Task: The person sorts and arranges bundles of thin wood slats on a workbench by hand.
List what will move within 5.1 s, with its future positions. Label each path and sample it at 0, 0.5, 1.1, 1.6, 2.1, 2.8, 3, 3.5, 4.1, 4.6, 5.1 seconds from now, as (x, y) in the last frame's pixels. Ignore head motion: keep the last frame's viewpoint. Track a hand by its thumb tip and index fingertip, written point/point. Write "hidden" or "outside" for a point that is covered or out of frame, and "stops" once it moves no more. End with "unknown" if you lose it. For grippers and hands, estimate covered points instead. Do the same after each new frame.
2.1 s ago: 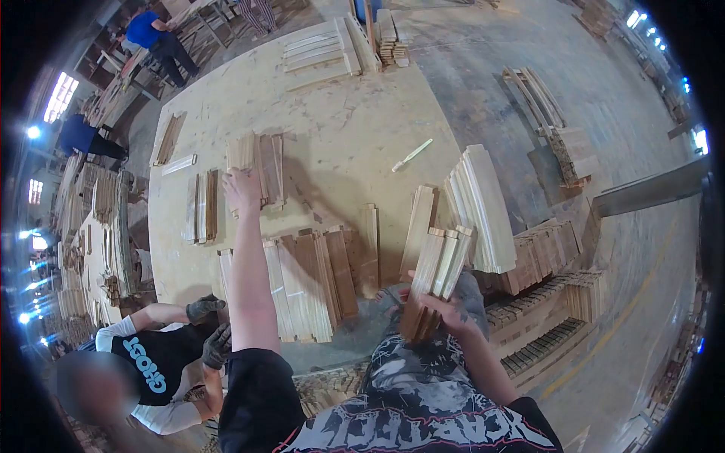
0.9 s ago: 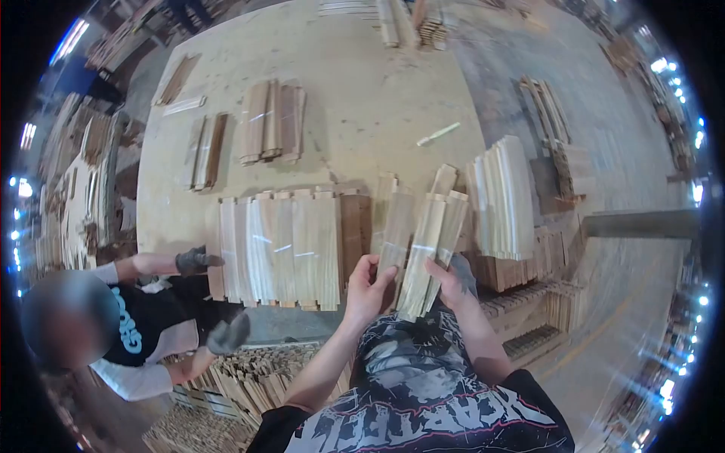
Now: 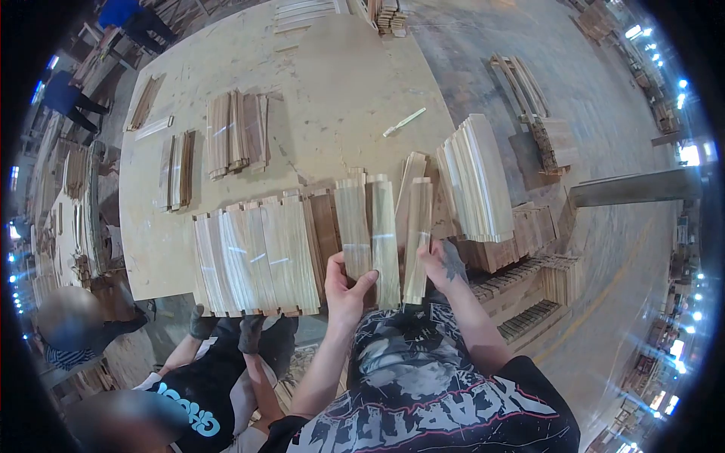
bundle of tan wood slats: (383, 240) (392, 238) (353, 211) (352, 214) (325, 245) (323, 239) stops
small bundle of pale slats: (411, 172) (411, 172) (411, 172) (411, 172) (411, 172) (409, 205) (413, 196) (409, 239) (402, 235) (405, 236) (408, 239)
left hand: (375, 272)/(357, 256) (379, 263)/(372, 253) (369, 239)/(338, 220) (365, 249)/(339, 226) (376, 294)/(359, 273) (409, 241)/(389, 221) (417, 236)/(398, 208) (412, 274)/(391, 252) (387, 275)/(378, 265) (381, 270)/(371, 262) (384, 271)/(386, 264)
right hand: (419, 246)/(406, 227) (413, 236)/(399, 236) (406, 226)/(393, 215) (379, 233)/(381, 219) (326, 249)/(329, 233) (425, 274)/(419, 265) (441, 260)/(436, 252) (413, 238)/(399, 238) (415, 250)/(408, 239) (417, 246)/(415, 234) (405, 251)/(411, 235)

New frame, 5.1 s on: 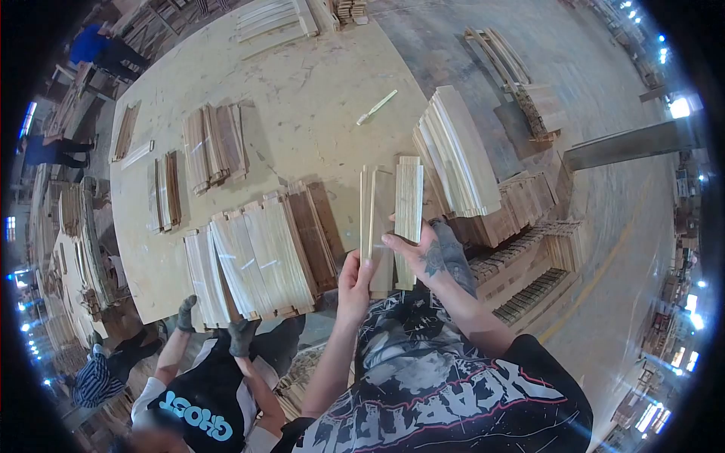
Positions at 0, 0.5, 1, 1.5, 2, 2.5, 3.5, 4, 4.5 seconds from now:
small bundle of pale slats: (391, 224) (382, 226) (379, 224) (371, 225) (338, 220) (311, 221) (242, 248) (228, 262) (228, 262)
left hand: (370, 260)/(372, 252) (367, 264)/(363, 253) (371, 258)/(354, 249) (354, 255)/(358, 258) (359, 280)/(346, 278) (366, 317)/(360, 316) (374, 274)/(376, 262) (356, 274)/(354, 268) (373, 185)/(375, 189)
right hand: (387, 236)/(393, 219) (399, 228)/(392, 225) (394, 237)/(386, 227) (394, 231)/(385, 230) (348, 231)/(350, 218) (310, 244)/(312, 220) (234, 267)/(242, 234) (246, 268)/(250, 244) (448, 259)/(429, 226)

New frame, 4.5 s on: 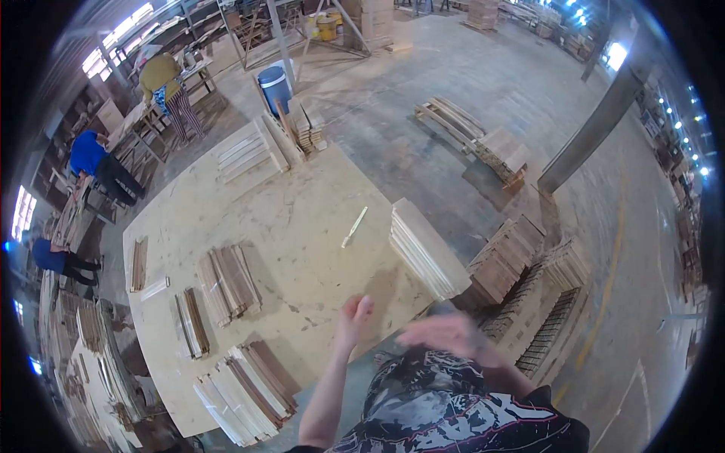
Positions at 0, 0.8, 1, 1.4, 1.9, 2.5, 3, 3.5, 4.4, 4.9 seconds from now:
thick bundle of mixed slats: hidden (328, 323) (321, 334) (318, 332) (357, 326) (377, 328) (379, 324) (382, 325) (389, 314) (366, 328)
single brownish slat: hidden hidden hidden hidden hidden (342, 341) (318, 336) (315, 330) hidden hidden
left hand: (366, 298)/(369, 300) (333, 334)/(341, 332) (318, 349)/(326, 344) (312, 342)/(326, 334) (364, 366)/(338, 356) (334, 360)/(342, 351) (315, 350)/(318, 344) (335, 354)/(319, 354) (332, 304)/(327, 312) (336, 351)/(341, 341)
right hand: (428, 342)/(409, 323) (354, 348)/(348, 331) (346, 352)/(340, 339) (362, 339)/(359, 322) (364, 334)/(347, 338) (381, 332)/(365, 331) (385, 326)/(370, 325) (386, 326)/(371, 325) (390, 318)/(380, 313) (377, 324)/(368, 320)

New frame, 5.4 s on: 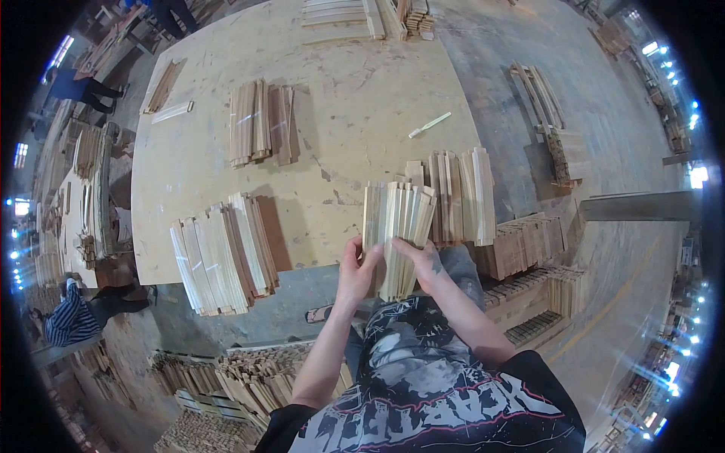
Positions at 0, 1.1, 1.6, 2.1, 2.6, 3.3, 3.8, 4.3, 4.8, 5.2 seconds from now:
thick bundle of mixed slats: (395, 236) (403, 236) (402, 238) (404, 237) (397, 239) (386, 245) (374, 246) (384, 243) (395, 234) (354, 199)
left hand: (377, 249)/(372, 237) (384, 254)/(368, 230) (395, 258)/(370, 228) (401, 258)/(376, 227) (398, 258)/(372, 227) (376, 264)/(369, 233) (360, 267)/(355, 232) (375, 270)/(366, 233) (389, 251)/(373, 219) (370, 228)/(342, 201)
right hand: (394, 242)/(397, 235) (414, 238)/(410, 231) (416, 238)/(408, 234) (416, 234)/(407, 236) (409, 243)/(407, 228) (450, 223)/(407, 229) (441, 230)/(402, 232) (410, 246)/(415, 233) (404, 246)/(418, 221) (419, 229)/(431, 207)

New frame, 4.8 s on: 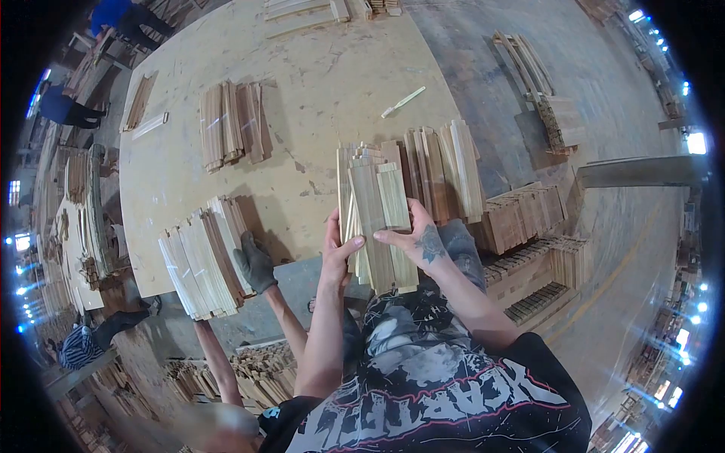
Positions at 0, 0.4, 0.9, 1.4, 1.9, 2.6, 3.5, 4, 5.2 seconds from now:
thick bundle of mixed slats: (372, 221) (328, 188) (333, 183) (338, 191) (338, 191) (338, 191) (336, 178) (281, 214) (256, 240)
few greenish tan slats: hidden (399, 211) (393, 200) (403, 186) (258, 110) (252, 106) (251, 121) stops
few cream wood slats: hidden hidden hidden (378, 183) (378, 183) (378, 183) (378, 183) (383, 202) (358, 219)
left hand: (364, 240)/(347, 207) (346, 217)/(315, 193) (347, 216)/(328, 195) (385, 211)/(374, 198) (260, 130)/(257, 130) (252, 115)/(244, 106) (358, 200)/(330, 173) (297, 237)/(272, 217) (352, 251)/(342, 233)
right hand: (378, 233)/(394, 204) (392, 214)/(406, 189) (386, 204)/(399, 183) (412, 180)/(408, 173) (412, 187)/(407, 173) (454, 196)/(447, 180) (409, 217)/(411, 200) (386, 228)/(395, 191) (381, 246)/(383, 219)

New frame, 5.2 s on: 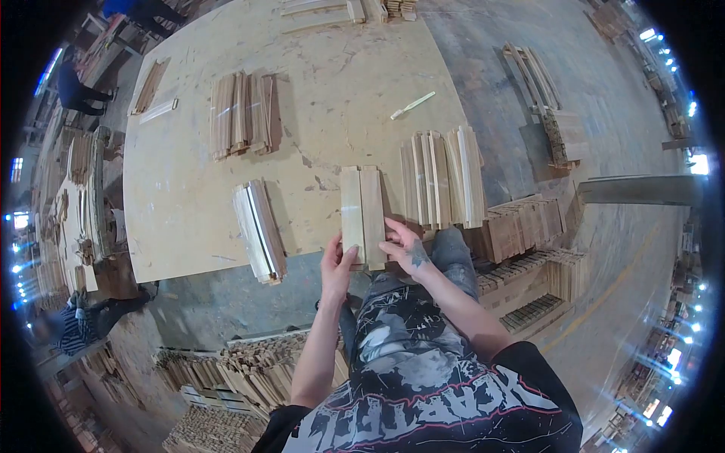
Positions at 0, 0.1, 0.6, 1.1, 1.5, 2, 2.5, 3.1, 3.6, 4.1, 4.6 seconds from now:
few cream wood slats: (362, 216) (354, 215) (287, 222) stops
bundle of tan and white slats: hidden hidden hidden (417, 183) (395, 215) (388, 216) (386, 215) (390, 213) (390, 217) stops
left hand: (354, 247)/(345, 229) (348, 248)/(339, 231) (295, 253)/(285, 241) (362, 240)/(359, 234) (385, 238)/(377, 242) (377, 240)/(369, 239) (359, 237)/(345, 232) (365, 243)/(358, 245) (376, 250)/(373, 246) (359, 246)/(371, 252) (375, 248)/(379, 248)
right hand: (383, 245)/(386, 219) (378, 244)/(383, 219) (409, 219)/(426, 193) (414, 216)/(437, 186) (405, 242)/(403, 229) (404, 242)/(400, 234) (416, 228)/(396, 233) (399, 242)/(417, 227) (408, 241)/(416, 225) (405, 243)/(407, 232) (405, 243)/(406, 233)

